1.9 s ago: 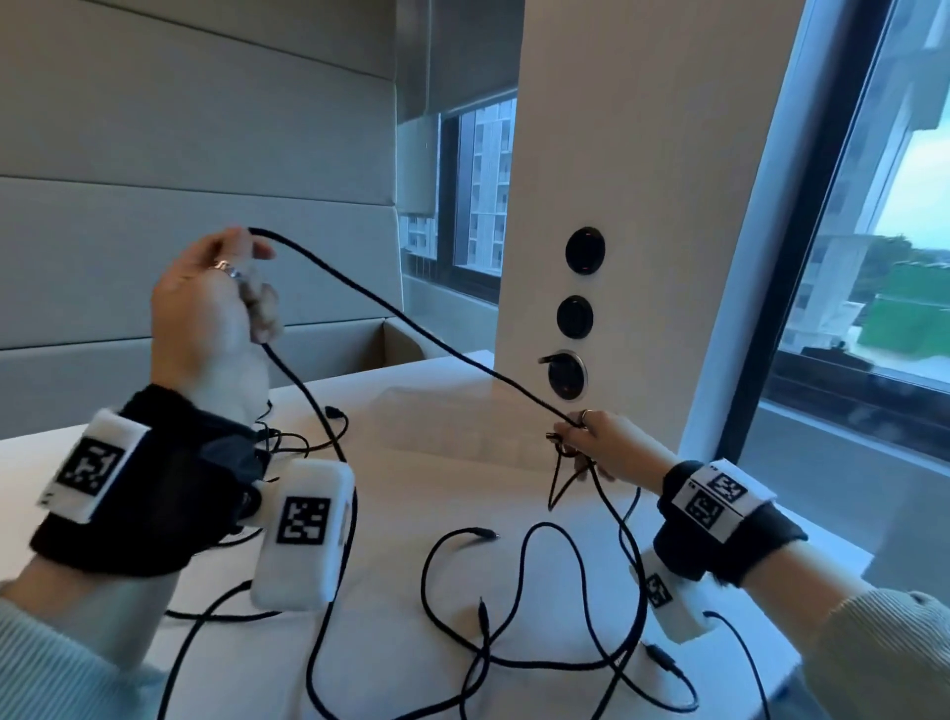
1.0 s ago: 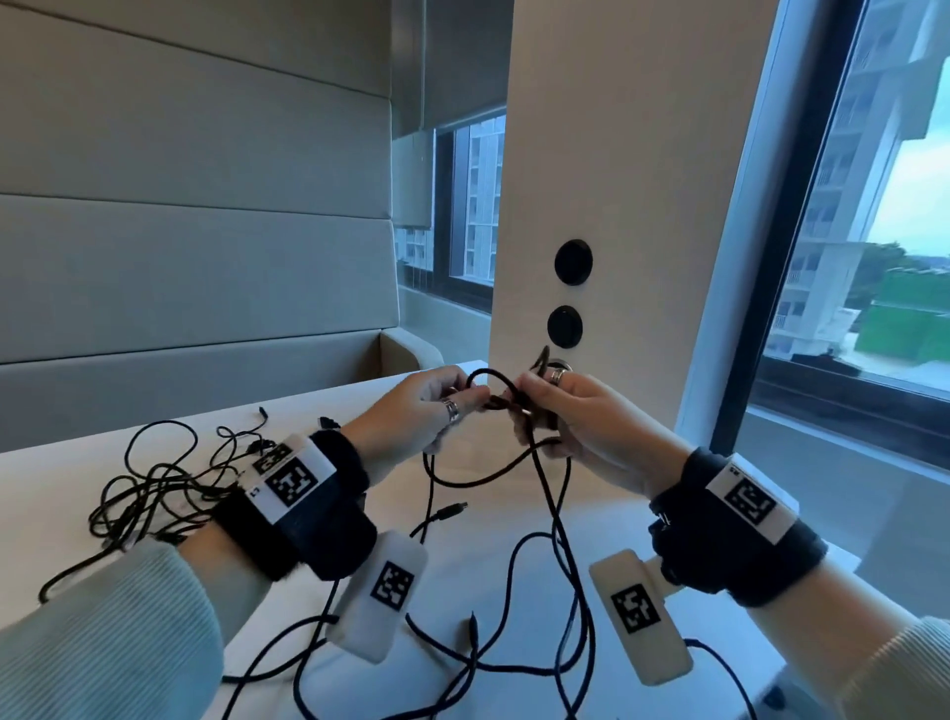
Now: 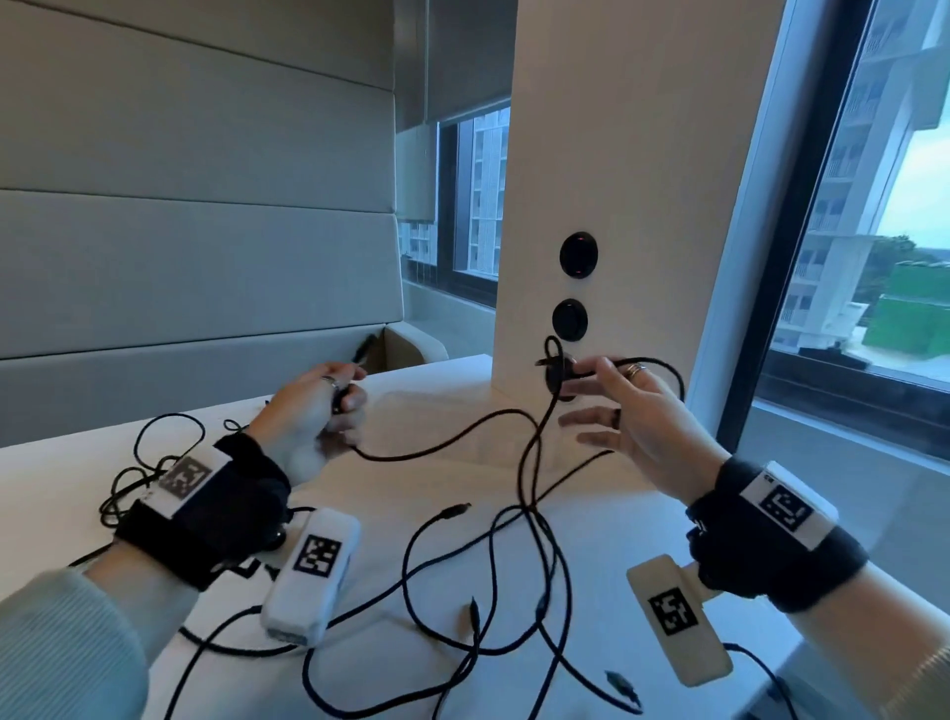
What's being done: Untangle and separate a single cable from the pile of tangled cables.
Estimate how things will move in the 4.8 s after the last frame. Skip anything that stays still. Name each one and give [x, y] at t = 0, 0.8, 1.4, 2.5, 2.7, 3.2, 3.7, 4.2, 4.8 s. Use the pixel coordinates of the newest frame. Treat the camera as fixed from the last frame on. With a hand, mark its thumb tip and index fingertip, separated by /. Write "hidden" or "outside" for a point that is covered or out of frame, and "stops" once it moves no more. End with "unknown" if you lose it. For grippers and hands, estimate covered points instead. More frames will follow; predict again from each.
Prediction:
thin black cable: [482, 420] [412, 528] [458, 507] [402, 412] [375, 401] [317, 359] [413, 458] [394, 588] [462, 489]
thick black cable: [527, 542] [463, 580] [463, 582] [447, 700] [436, 705] [487, 419] [610, 511] [578, 599] [613, 463]
left hand: [351, 366]/[359, 373] [362, 456]/[346, 422] [408, 506]/[420, 518] [323, 430]/[344, 423] [299, 428]/[323, 413] [236, 406]/[252, 391] [328, 420]/[346, 431] [359, 515]/[355, 528] [426, 520]/[383, 546]
right hand: [598, 356]/[570, 368] [555, 477]/[546, 469] [504, 453]/[506, 456] [489, 693]/[489, 639] outside/[440, 658] [616, 379]/[622, 407] [612, 356]/[605, 385] [575, 529]/[625, 537] [601, 371]/[601, 398]

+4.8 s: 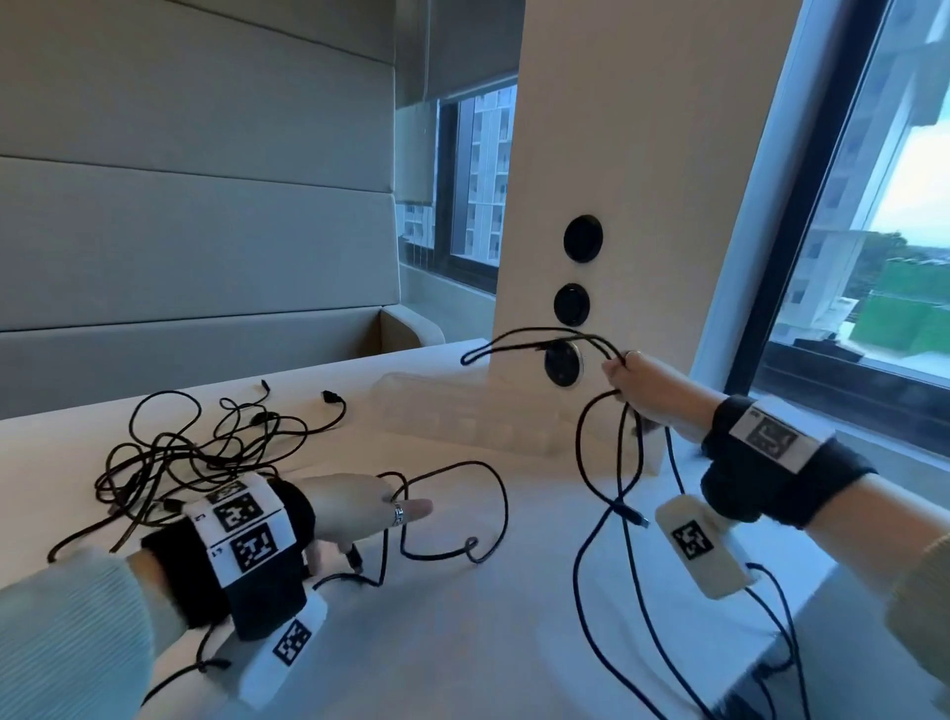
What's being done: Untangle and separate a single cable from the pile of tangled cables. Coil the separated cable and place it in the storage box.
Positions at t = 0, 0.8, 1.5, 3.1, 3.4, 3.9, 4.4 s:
thin black cable: [468, 468] [267, 506] [267, 506] [512, 502] [518, 531] [517, 433] [502, 490]
thick black cable: [616, 445] [643, 350] [320, 287] [198, 472] stops
left hand: [429, 498]/[384, 523] [574, 410]/[537, 436] [353, 314]/[368, 311] [408, 508]/[427, 477] [429, 433]/[432, 444] [422, 478]/[425, 509] [380, 462]/[393, 486]
right hand: [606, 354]/[605, 382] [693, 233]/[686, 249] [403, 433]/[378, 353] [616, 386]/[623, 428] [545, 420]/[542, 382] [538, 426]/[557, 454] [548, 456]/[554, 396]

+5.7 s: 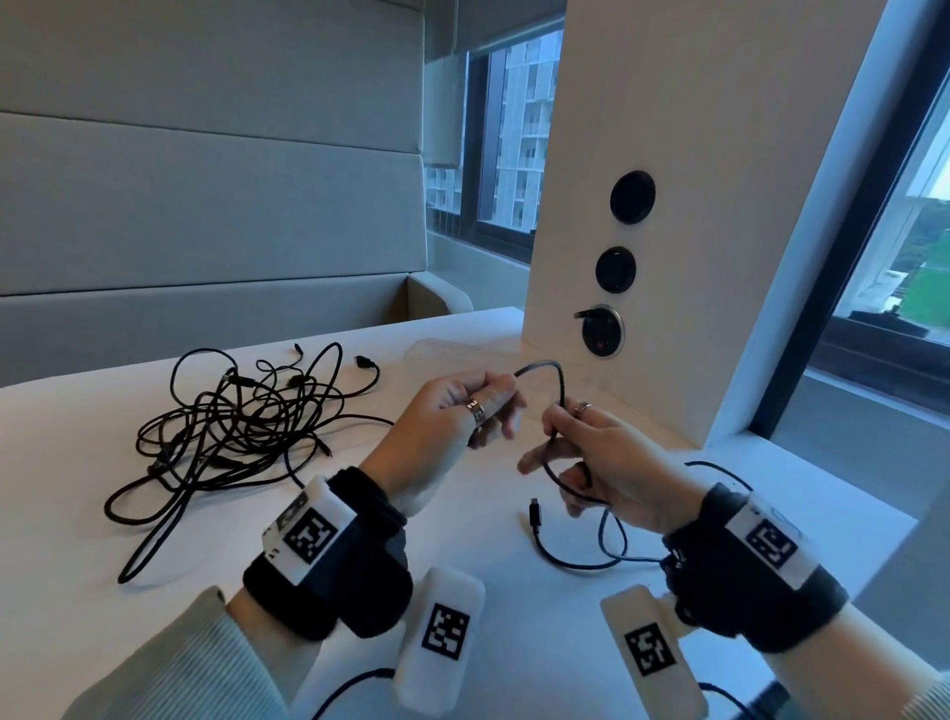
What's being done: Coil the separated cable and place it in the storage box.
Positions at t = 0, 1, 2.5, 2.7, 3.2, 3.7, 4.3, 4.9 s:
thin black cable: [555, 453] [529, 399] [470, 392] [445, 374] [509, 410] [439, 380] [509, 406] [468, 411]
left hand: [520, 376]/[528, 407] [481, 403]/[499, 430] [495, 361]/[495, 306] [456, 360]/[458, 297] [503, 413]/[493, 460] [441, 344]/[467, 316] [520, 396]/[546, 403] [488, 398]/[492, 422]
right hand: [549, 404]/[550, 430] [550, 387]/[540, 404] [478, 452]/[462, 444] [480, 463]/[470, 477] [562, 368]/[561, 375] [461, 462]/[464, 461] [523, 394]/[518, 395] [561, 407]/[554, 403]

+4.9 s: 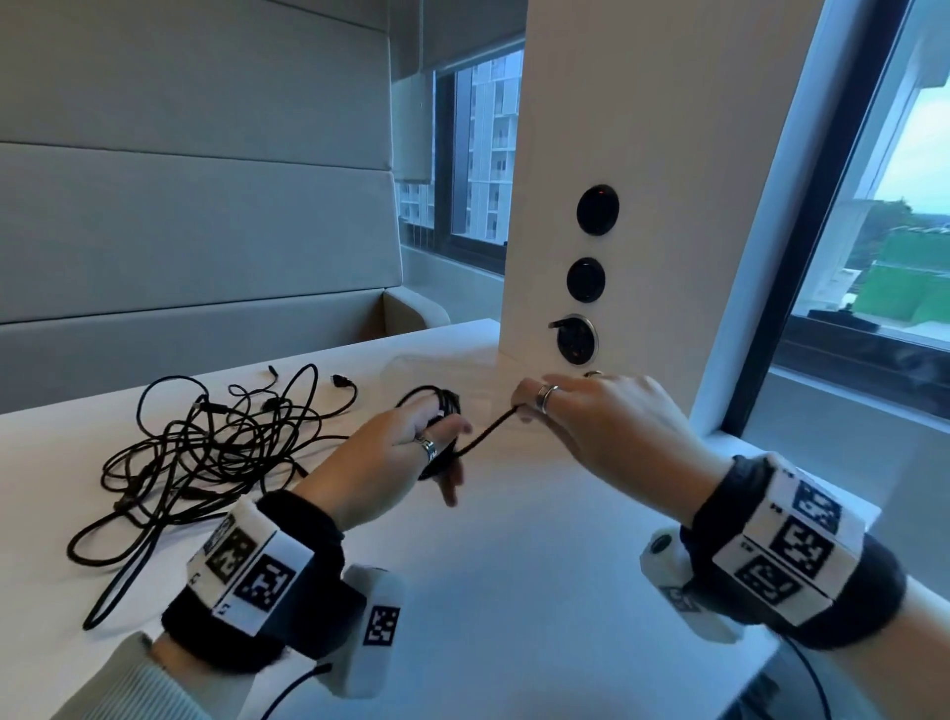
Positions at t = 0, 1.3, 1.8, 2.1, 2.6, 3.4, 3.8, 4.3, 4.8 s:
thin black cable: [445, 428] [462, 431] [474, 419] [452, 425] [450, 433] [438, 434] [465, 426] [457, 433] [453, 429]
left hand: [465, 414]/[470, 437] [445, 371]/[456, 404] [436, 378]/[449, 420] [421, 389]/[432, 423] [427, 422]/[444, 447] [406, 407]/[436, 413] [444, 404]/[461, 395] [462, 425]/[459, 425] [454, 412]/[443, 419]
right hand: [538, 419]/[530, 415] [484, 437]/[457, 440] [503, 421]/[476, 419] [481, 426]/[456, 425] [470, 442]/[470, 409] [474, 437]/[465, 433] [504, 415]/[492, 413] [507, 418]/[486, 411] [498, 415]/[480, 415]

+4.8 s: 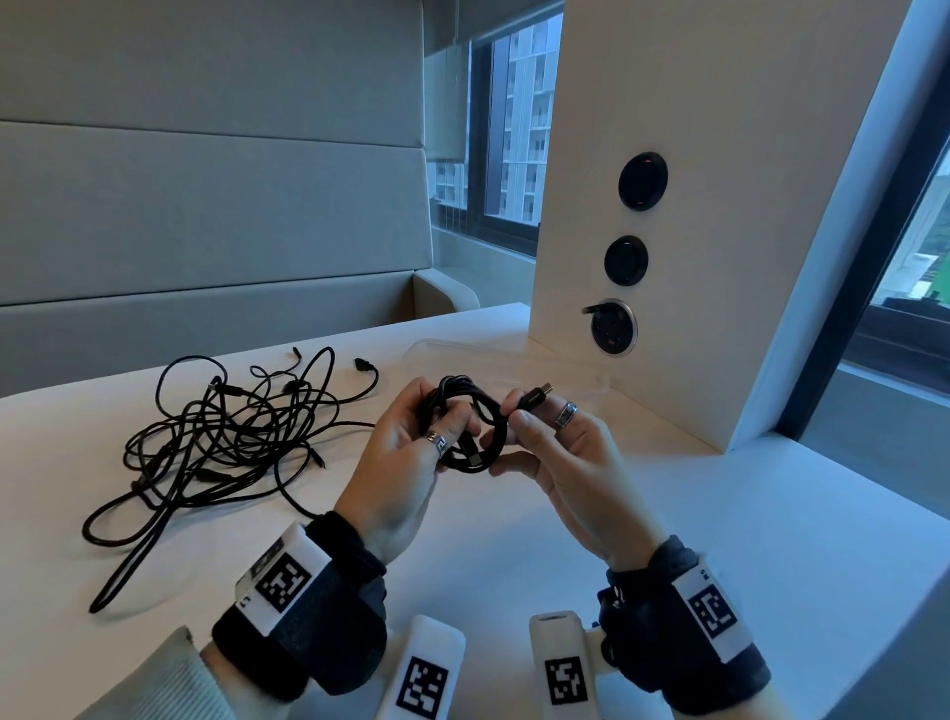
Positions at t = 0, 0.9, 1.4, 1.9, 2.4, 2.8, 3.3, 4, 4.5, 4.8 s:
thin black cable: [466, 425] [472, 422] [564, 410] [603, 431] [580, 426] [481, 446] [477, 468] [482, 471] [480, 483] [479, 487]
clear plastic storage box: [508, 373] [508, 373] [508, 373] [527, 392] [550, 455] [569, 477] [581, 475] [562, 487] [572, 472] [571, 467]
left hand: [469, 405]/[457, 413] [456, 402]/[465, 421] [532, 385]/[538, 414] [432, 382]/[454, 389] [493, 506]/[491, 458] [470, 510]/[465, 497] [477, 514]/[470, 499] [480, 508]/[479, 494] [477, 504]/[474, 496] [461, 496]/[469, 489]
right hand: [517, 412]/[498, 410] [513, 420]/[505, 422] [572, 400]/[548, 383] [604, 415]/[603, 413] [589, 412]/[584, 409] [506, 421]/[485, 417] [486, 456]/[484, 446] [509, 472]/[478, 457] [480, 465]/[469, 454] [470, 463]/[464, 456]

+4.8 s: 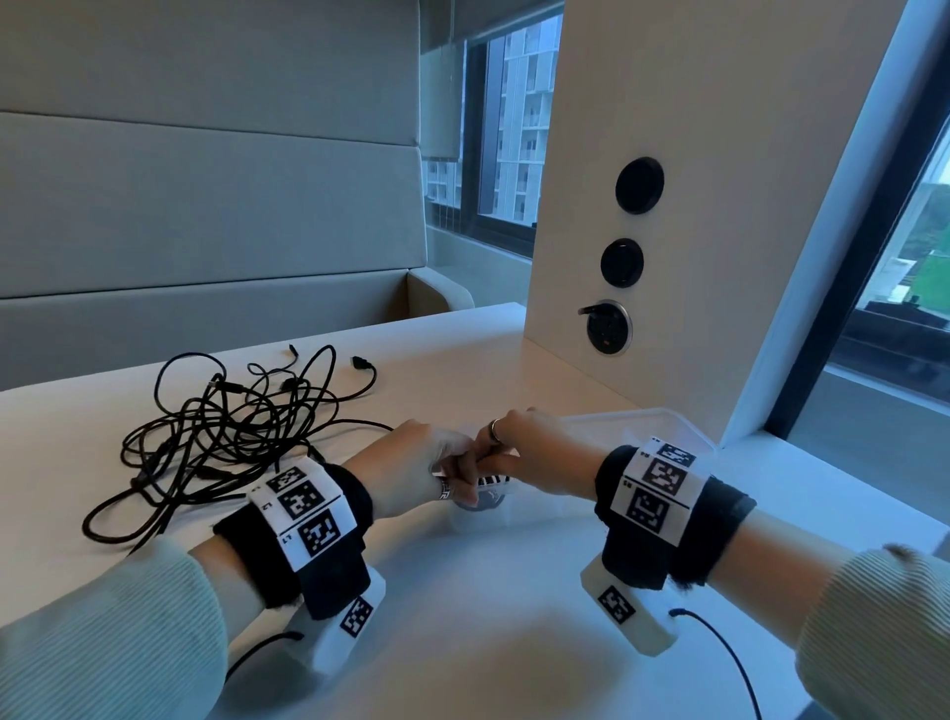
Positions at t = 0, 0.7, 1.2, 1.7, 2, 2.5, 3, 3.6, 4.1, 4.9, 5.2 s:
thin black cable: [481, 484] [483, 486] [480, 497] [472, 425] stops
thick black cable: [226, 432] [226, 432] [226, 432] [226, 432] [226, 432] [364, 426] [332, 445] [392, 525] [527, 496] [590, 543] [591, 557]
clear plastic storage box: [576, 463] [580, 467] [588, 473] [583, 466] [591, 472] [585, 445] stops
left hand: [463, 493]/[473, 485] [478, 500]/[476, 490] [477, 504]/[475, 489] [479, 490]/[454, 480] [485, 488]/[463, 489] [366, 400]/[360, 379] [322, 421]/[314, 428] [381, 436]/[402, 438] [382, 448]/[378, 481] [433, 427]/[433, 457] [502, 414]/[502, 433]
right hand: [472, 460]/[466, 453] [479, 467]/[471, 452] [484, 462]/[497, 471] [507, 484]/[507, 478] [551, 476]/[546, 475] [554, 418]/[535, 419] [435, 443]/[433, 416] [391, 391]/[391, 367] [659, 320]/[669, 335] [630, 385]/[649, 352] [524, 409]/[532, 430]

